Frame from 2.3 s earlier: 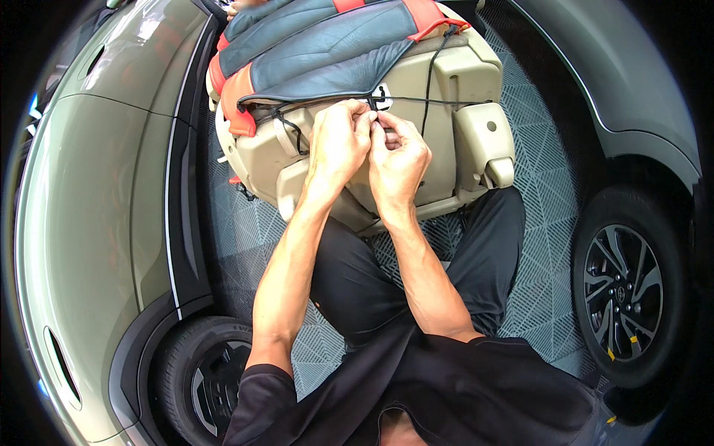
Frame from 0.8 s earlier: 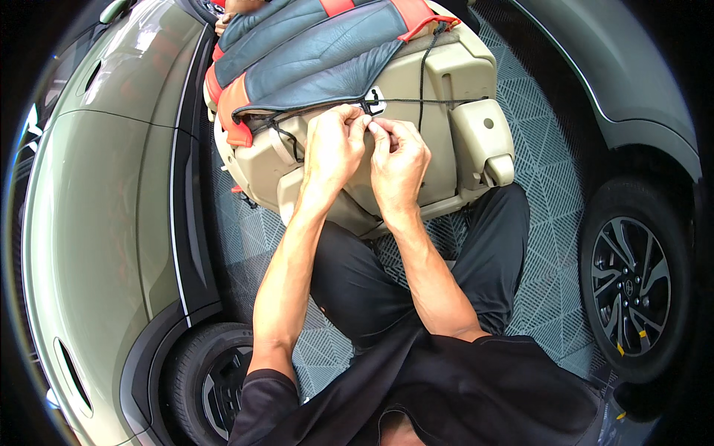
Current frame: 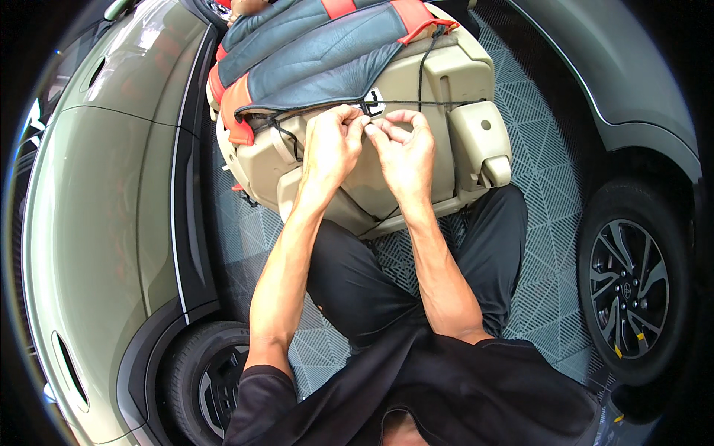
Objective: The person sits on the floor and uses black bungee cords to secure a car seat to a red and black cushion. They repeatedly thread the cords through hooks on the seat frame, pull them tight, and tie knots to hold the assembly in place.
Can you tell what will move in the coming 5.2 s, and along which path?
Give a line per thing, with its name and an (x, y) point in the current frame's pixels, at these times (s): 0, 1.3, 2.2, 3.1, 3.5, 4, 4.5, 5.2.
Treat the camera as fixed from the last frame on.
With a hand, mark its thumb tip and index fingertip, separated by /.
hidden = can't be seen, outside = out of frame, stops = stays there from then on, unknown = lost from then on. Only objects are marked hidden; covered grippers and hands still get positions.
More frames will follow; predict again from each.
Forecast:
black bungee cord (single strand): (367, 111) (366, 111) (398, 205) (389, 178) (388, 173) (389, 179) (388, 186) (387, 178)
left hand: (365, 118)/(359, 114) (366, 117)/(358, 117) (366, 116)/(358, 114) (371, 118)/(368, 119) (372, 115)/(367, 115) (380, 117)/(377, 115) (379, 116)/(374, 119) (375, 111)/(369, 113)
right hand: (374, 127)/(391, 119) (374, 129)/(376, 122) (373, 123)/(381, 118) (384, 117)/(387, 112) (383, 119)/(380, 111) (388, 104)/(383, 99) (384, 114)/(381, 106) (423, 129)/(422, 122)

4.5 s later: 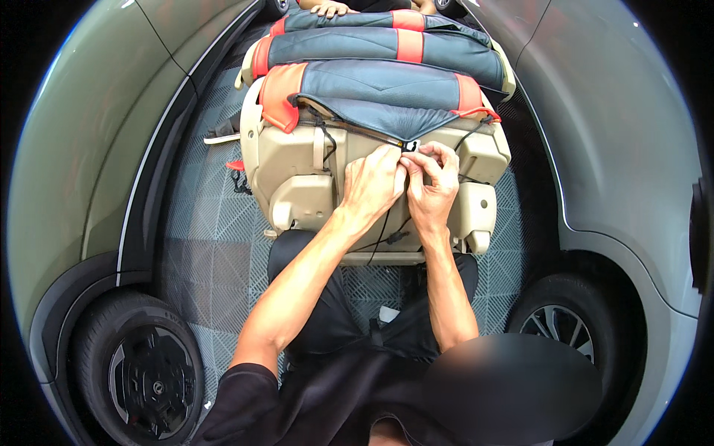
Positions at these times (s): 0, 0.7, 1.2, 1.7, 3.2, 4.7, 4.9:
black bungee cord (single strand): (385, 223) (385, 216) (382, 218) (392, 196) (370, 212) (390, 195) (373, 192)
black bungee cord (knotted loop): (240, 182) (240, 182) (240, 182) (240, 182) (240, 182) (299, 191) (303, 177)
left hand: (402, 161)/(396, 162) (401, 155)/(394, 155) (402, 168)/(391, 165) (361, 215)/(360, 211) (267, 210)/(244, 196) (360, 257)/(305, 197) (361, 232)/(307, 175)
right hand: (408, 162)/(410, 154) (435, 188)/(437, 182) (375, 257)/(380, 258) (375, 246)/(379, 249) (359, 286)/(354, 288) (386, 253)/(387, 254) (372, 214)/(372, 204)

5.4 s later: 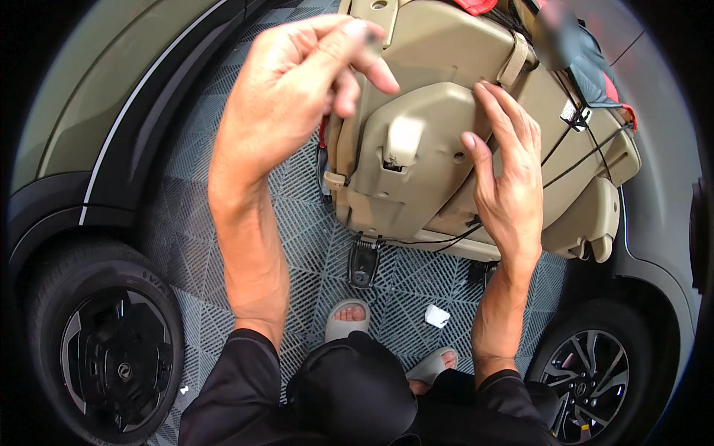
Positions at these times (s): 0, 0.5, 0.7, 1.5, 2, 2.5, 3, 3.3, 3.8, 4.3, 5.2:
black bungee cord (knotted loop): (370, 39) (316, 129) (330, 173) (332, 174) (321, 169) (319, 186) (295, 131) (413, 47) (424, 70) (413, 68) (421, 67)
black bungee cord (short tie): (529, 65) (529, 65) (529, 65) (529, 65) (529, 65) (529, 65) (529, 65) (529, 65) (529, 65) (541, 65) (578, 90)
left hand: (370, 32)/(389, 45) (329, 141)/(331, 129) (340, 188)/(335, 169) (334, 194)/(332, 191) (337, 177)/(332, 171) (335, 186)/(331, 189) (259, 127)/(283, 128) (435, 66)/(470, 55) (452, 93)/(465, 80) (449, 91)/(458, 80) (437, 82)/(455, 81)
right hand: (469, 143)/(479, 96) (455, 111)/(467, 82) (455, 132)/(466, 86) (464, 94)/(461, 81) (446, 136)/(470, 88) (439, 131)/(467, 85) (439, 136)/(458, 96) (430, 134)/(447, 94) (482, 123)/(503, 101) (533, 76)/(531, 78) (551, 213)/(534, 212)

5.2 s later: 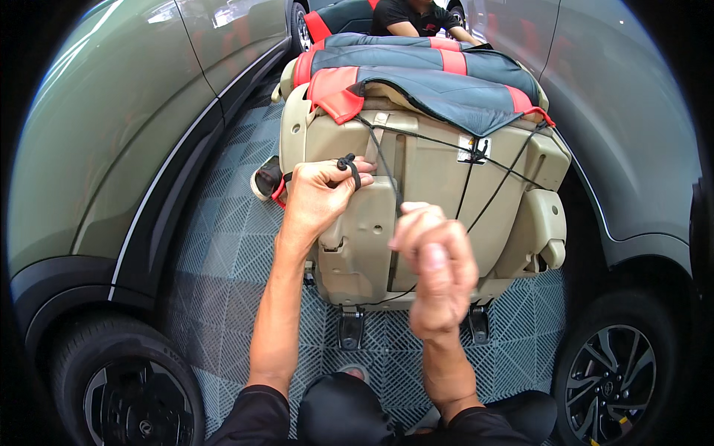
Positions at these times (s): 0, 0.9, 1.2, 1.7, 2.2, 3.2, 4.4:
black bungee cord (knotted loop): (347, 163) (344, 150) (326, 163) (299, 184) (277, 203) (334, 199) (315, 179)
black bungee cord (short tie): (384, 162) (361, 145) (359, 132) (337, 143) (337, 143) (356, 134) (376, 163)
left hand: (353, 175)/(366, 169) (347, 176)/(346, 178) (357, 172)/(350, 169) (506, 273)/(491, 272) (271, 178)/(251, 171) (326, 219)/(352, 163) (501, 182)/(521, 171)
right hand: (409, 253)/(398, 257) (301, 292)/(312, 291) (360, 286)/(373, 290) (400, 224)/(413, 184) (402, 193)/(410, 180) (320, 234)/(313, 242) (430, 162)/(408, 161)

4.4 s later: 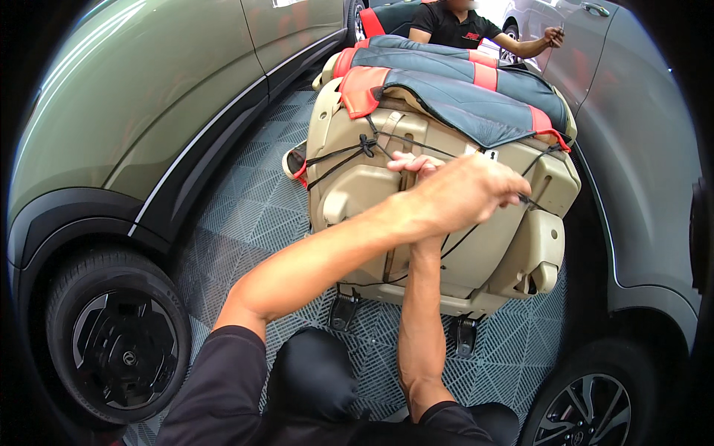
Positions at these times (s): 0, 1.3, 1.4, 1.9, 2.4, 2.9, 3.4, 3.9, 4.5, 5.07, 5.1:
black bungee cord (short tie): (385, 152) (396, 137) (401, 138) (441, 128) (438, 143) (437, 151) (396, 165) (393, 144) (408, 132) (392, 140) (393, 138)
left hand: (505, 193)/(526, 186) (380, 152)/(381, 141) (380, 153)/(381, 142) (390, 152)/(387, 146) (387, 154)/(385, 147) (389, 152)/(388, 145) (385, 149)/(388, 144) stops
right hand: (439, 161)/(420, 157) (422, 134)/(434, 144) (427, 138)/(440, 151) (575, 132)/(588, 151) (542, 147)/(550, 160) (402, 179)/(418, 185) (358, 184)/(357, 213) (409, 149)/(409, 155) (405, 152)/(412, 142) (396, 157)/(404, 146) (397, 158)/(405, 146)

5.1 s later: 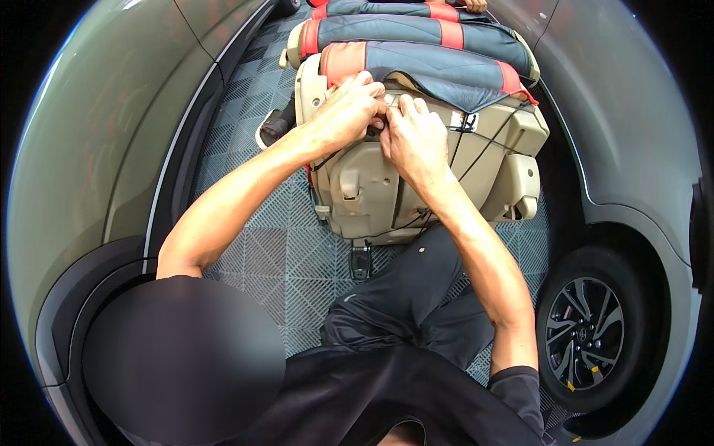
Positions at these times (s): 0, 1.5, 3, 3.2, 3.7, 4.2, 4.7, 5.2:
black bungee cord (short tie): (386, 116) (392, 122) (374, 125) (336, 138) (350, 126) hidden hidden hidden
black bungee cord (long, knotted): (473, 163) (473, 163) (473, 163) (473, 163) (473, 163) (473, 163) (465, 172) (454, 170)
left hand: (374, 122)/(379, 116) (378, 122)/(380, 114) (355, 127)/(361, 115) (352, 131)/(359, 117) (362, 133)/(360, 115) (404, 83)/(409, 77) (417, 81)/(408, 76) (419, 82)/(410, 75)
right hand: (387, 127)/(393, 117) (392, 127)/(401, 117) (325, 138)/(320, 127) (356, 138)/(357, 124) (460, 140)/(466, 124) (454, 202)/(457, 190) (407, 206)/(396, 213) (388, 231)/(372, 242)

